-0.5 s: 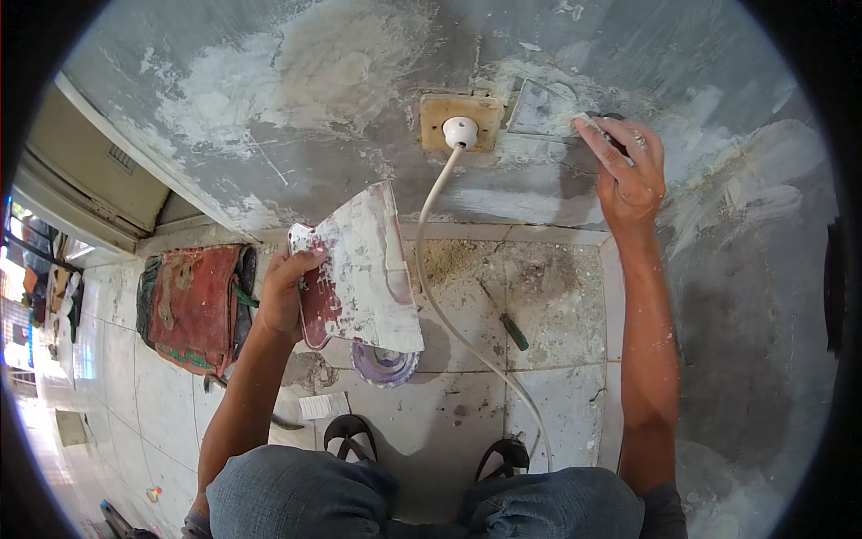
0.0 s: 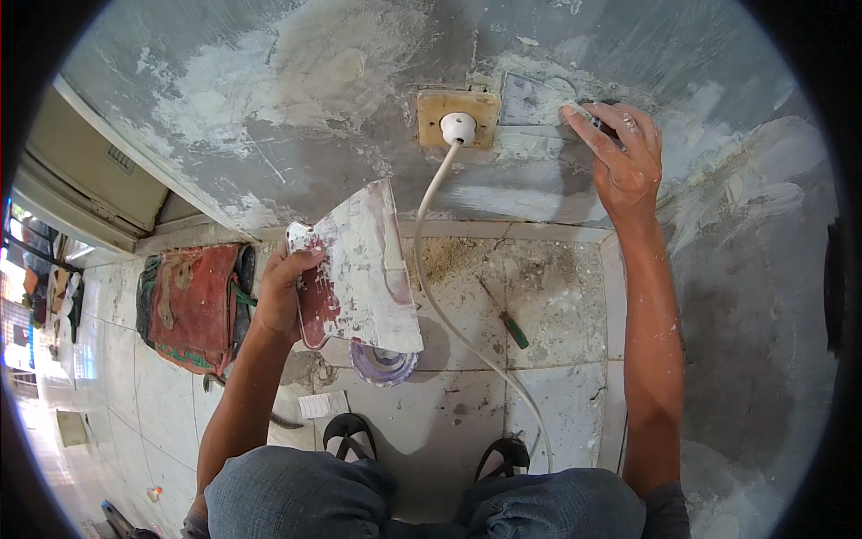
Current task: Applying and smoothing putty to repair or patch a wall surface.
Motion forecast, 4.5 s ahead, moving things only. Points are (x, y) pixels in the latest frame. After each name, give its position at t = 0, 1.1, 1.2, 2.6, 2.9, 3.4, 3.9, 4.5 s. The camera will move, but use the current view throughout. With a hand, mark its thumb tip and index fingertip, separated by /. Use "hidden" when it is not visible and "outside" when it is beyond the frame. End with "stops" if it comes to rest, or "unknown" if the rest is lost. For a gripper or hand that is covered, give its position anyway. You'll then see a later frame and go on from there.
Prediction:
metal putty knife with dark handle: (555, 106) (597, 117) (588, 117) (558, 147) (535, 146) (557, 145) (622, 171) (545, 125)
right hand: (606, 135)/(572, 110) (641, 155)/(612, 126) (638, 157)/(608, 127) (594, 175)/(573, 155) (571, 173)/(551, 157) (589, 174)/(571, 156) (648, 210)/(635, 183) (589, 157)/(562, 136)

